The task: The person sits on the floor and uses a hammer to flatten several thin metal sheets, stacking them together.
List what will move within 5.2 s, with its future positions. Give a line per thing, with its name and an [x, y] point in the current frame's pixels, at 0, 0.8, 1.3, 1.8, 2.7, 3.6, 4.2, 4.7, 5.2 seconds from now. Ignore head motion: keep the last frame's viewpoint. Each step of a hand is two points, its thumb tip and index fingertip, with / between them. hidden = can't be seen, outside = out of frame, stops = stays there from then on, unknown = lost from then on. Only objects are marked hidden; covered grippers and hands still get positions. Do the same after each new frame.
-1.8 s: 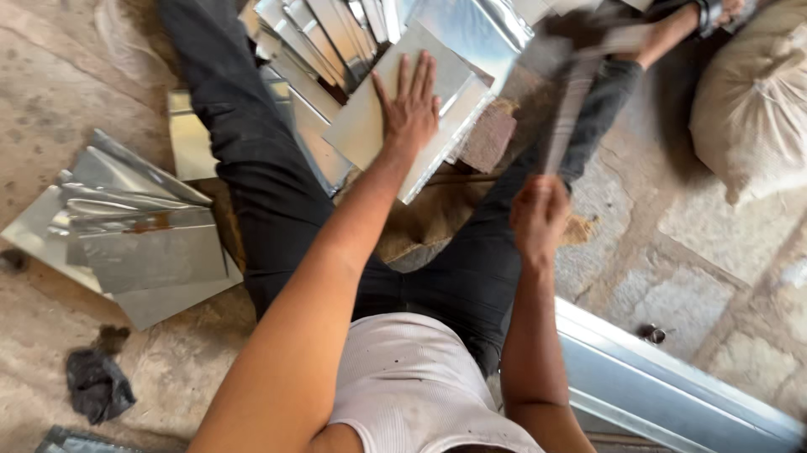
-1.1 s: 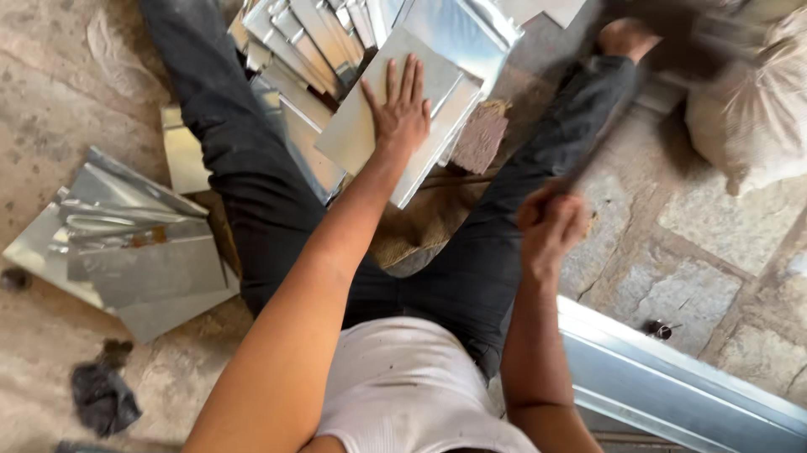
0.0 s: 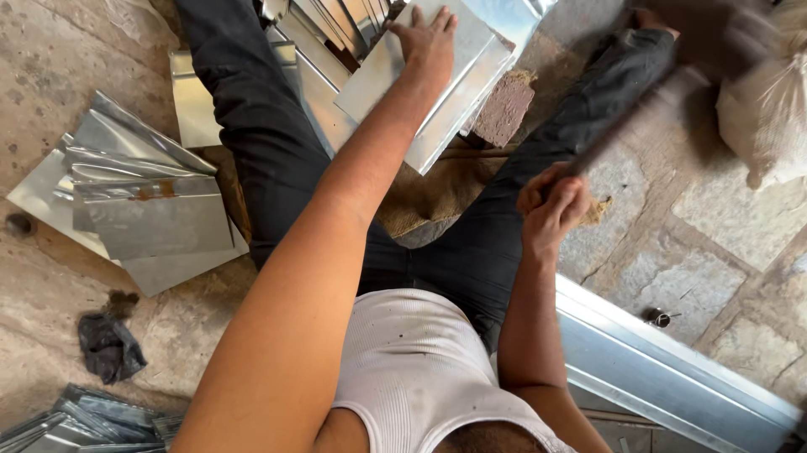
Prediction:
hammer: [634, 113] [524, 79] [525, 105] [506, 153] [521, 145] [530, 135] [525, 146] [517, 153] [518, 150]
thin metal sheet with folded edge: [425, 82] [418, 74] [422, 70] [394, 98] [323, 112] stops
thin metal sheet with folded edge: [195, 101] [195, 101] [195, 101] [195, 101] [195, 101] [195, 101] [192, 151] [126, 170] [394, 92]
left hand: [440, 66]/[450, 14] [438, 64]/[445, 11] [443, 48]/outside [346, 84]/[322, 75] [378, 78]/[377, 48] [255, 129]/[266, 135] [174, 164]/[179, 169] [75, 190]/[49, 184] [309, 64]/[308, 17]
right hand: [571, 186]/[545, 184] [524, 135]/[515, 151] [523, 162]/[509, 183] [506, 179]/[489, 201] [518, 176]/[501, 193] [486, 167]/[489, 175] [483, 180]/[489, 187] [479, 183]/[481, 192] [503, 168]/[488, 173]

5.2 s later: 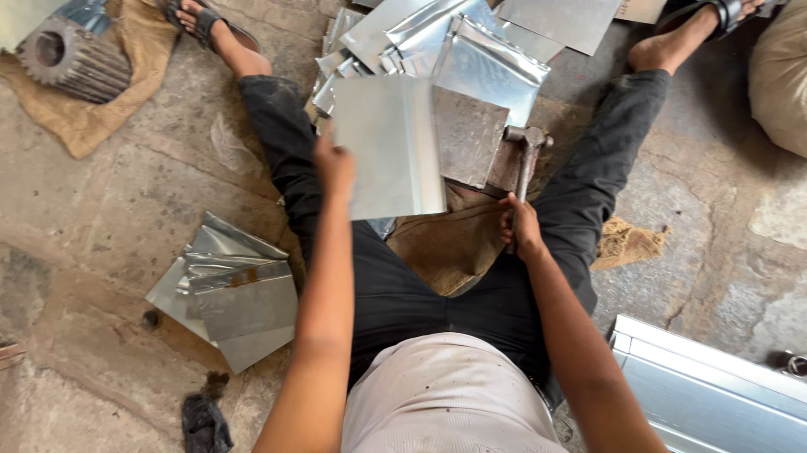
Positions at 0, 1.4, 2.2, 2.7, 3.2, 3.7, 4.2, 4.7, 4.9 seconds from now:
hammer: [523, 176] [526, 170] [489, 187] [500, 174] [468, 176] [498, 177] [589, 230] [560, 160] [600, 228]
thin metal sheet with folded edge: [386, 147] [422, 100] [427, 92] [414, 101] [425, 97] stops
left hand: [337, 148]/[331, 119] [394, 111]/[371, 127] [405, 105]/[386, 117] [396, 114]/[375, 124] [402, 108]/[387, 111] [404, 107]/[388, 111] [403, 106]/[393, 110] [398, 108]/[390, 111] [398, 111]/[390, 116]
right hand: [512, 195]/[503, 203] [518, 190]/[513, 196] [482, 216]/[486, 217] [489, 213]/[505, 184] [465, 211]/[468, 202] [473, 199]/[472, 212] [543, 238]/[512, 212] [533, 209]/[516, 209] [516, 212]/[500, 206]

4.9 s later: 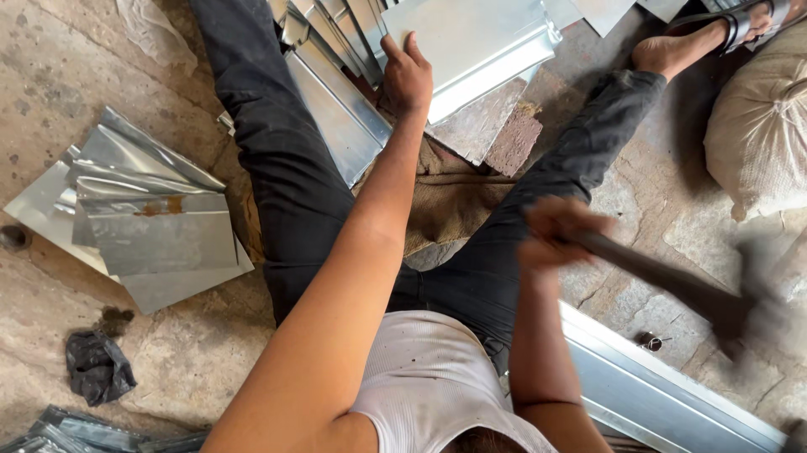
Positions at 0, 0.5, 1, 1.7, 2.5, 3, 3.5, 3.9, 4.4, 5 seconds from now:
hammer: [662, 277] [700, 219] [572, 139] [567, 133] [696, 169] [521, 143] [701, 262] [701, 167] [536, 139] [511, 140]
thin metal sheet with folded edge: [469, 44] [472, 39] [479, 38] [467, 47] [460, 50] [458, 45] [440, 55] [436, 53] [430, 59] [429, 60]
left hand: [408, 36]/[393, 37] [411, 32]/[393, 30] [413, 35]/[394, 29] [416, 36]/[390, 31] [409, 42]/[385, 44] [405, 39]/[379, 36] [383, 59]/[364, 62] [380, 60]/[360, 63] [376, 64]/[355, 65] [371, 68]/[353, 74]
right hand: [569, 230]/[546, 214] [651, 257]/[615, 215] [543, 189]/[531, 198] [546, 199]/[529, 209] [653, 224]/[613, 231] [523, 182]/[507, 194] [616, 240]/[589, 211] [650, 227]/[614, 219] [533, 183]/[520, 197] [519, 180]/[509, 192]

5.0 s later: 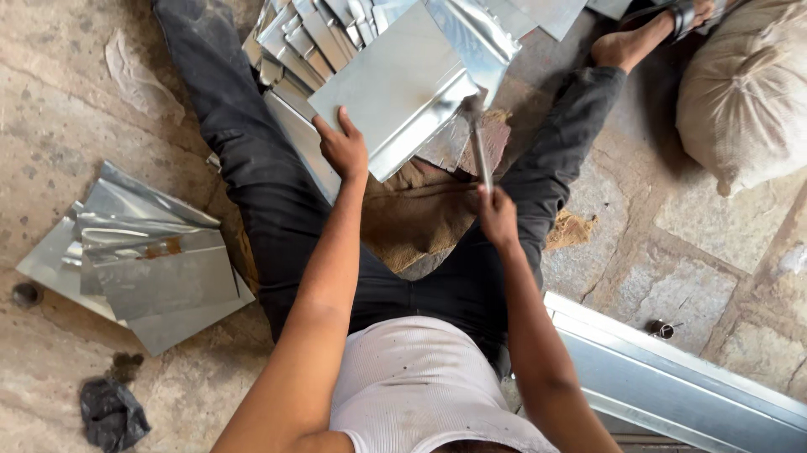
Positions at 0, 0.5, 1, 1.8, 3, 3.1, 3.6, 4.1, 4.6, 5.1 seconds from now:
hammer: [480, 151] [712, 256] [579, 128] [631, 128] [497, 168] [514, 158] [494, 119] [531, 127] [597, 147] [611, 137]
thin metal sheet with folded edge: [393, 92] [388, 102] [388, 112] [393, 113] [391, 115] [394, 113] [392, 106] [394, 104] [395, 109] [401, 101]
left hand: [342, 106]/[328, 114] [336, 120]/[319, 126] [336, 126]/[320, 132] [341, 130]/[322, 136] [427, 110]/[431, 80] [428, 108]/[432, 78] [427, 104]/[431, 71] [424, 99]/[427, 68] [424, 98]/[427, 70] [422, 103]/[422, 79]
right hand: [493, 186]/[488, 200] [625, 246]/[594, 214] [564, 192]/[532, 201] [599, 188]/[569, 195] [491, 196]/[484, 209] [506, 189]/[493, 201] [498, 149]/[492, 169] [517, 153]/[501, 162] [538, 170]/[520, 164] [557, 173]/[529, 171]

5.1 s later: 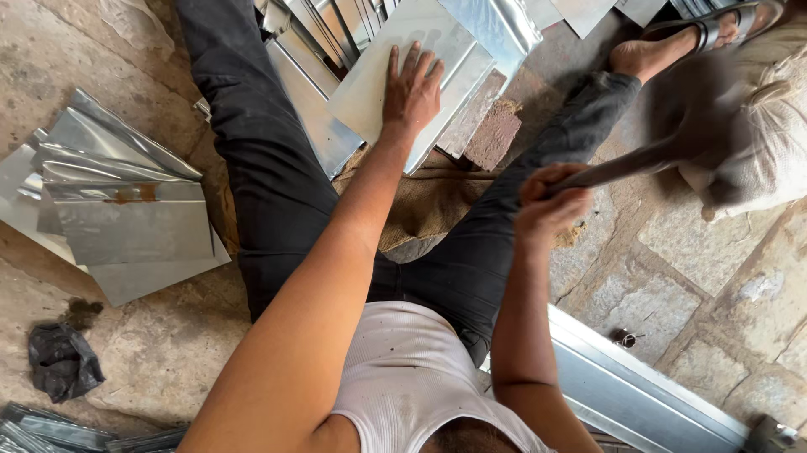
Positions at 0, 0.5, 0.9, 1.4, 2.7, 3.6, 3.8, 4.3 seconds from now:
hammer: [634, 161] [671, 149] [535, 124] [529, 124] [499, 120] [623, 129] [672, 223] [628, 155]
right hand: [575, 188]/[544, 180] [612, 189]/[579, 181] [526, 166]/[512, 180] [525, 165]/[512, 182] [510, 153]/[501, 167] [576, 176]/[555, 178] [587, 230]/[563, 207] [590, 207]/[559, 201]

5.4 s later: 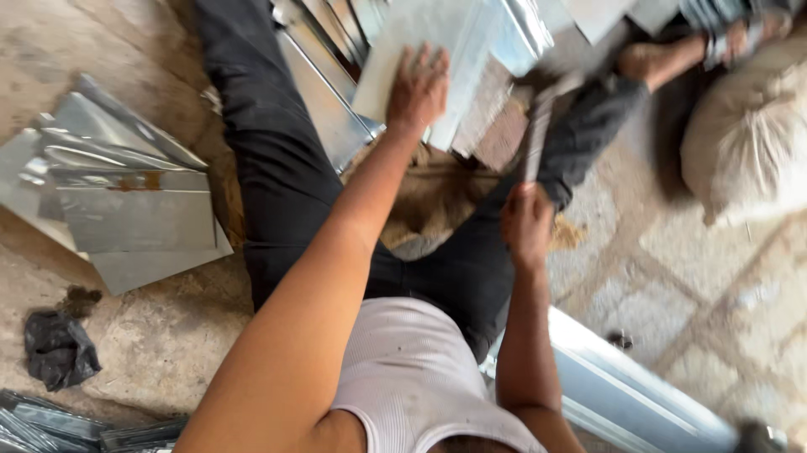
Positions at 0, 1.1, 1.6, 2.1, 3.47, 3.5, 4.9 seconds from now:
hammer: [537, 136] [491, 182] [574, 238] [631, 238] [512, 142] [511, 147] [472, 164]
left hand: [444, 80]/[444, 60] [442, 84]/[449, 54] [441, 86]/[446, 59] [438, 84]/[440, 58] [439, 88]/[441, 61] [439, 88]/[442, 62] [445, 98]/[452, 63]
right hand: [530, 185]/[513, 206] [492, 206]/[492, 224] [530, 243]/[514, 236] [571, 257]/[543, 246] [497, 184]/[482, 197] [498, 184]/[482, 196] [463, 194]/[463, 193]

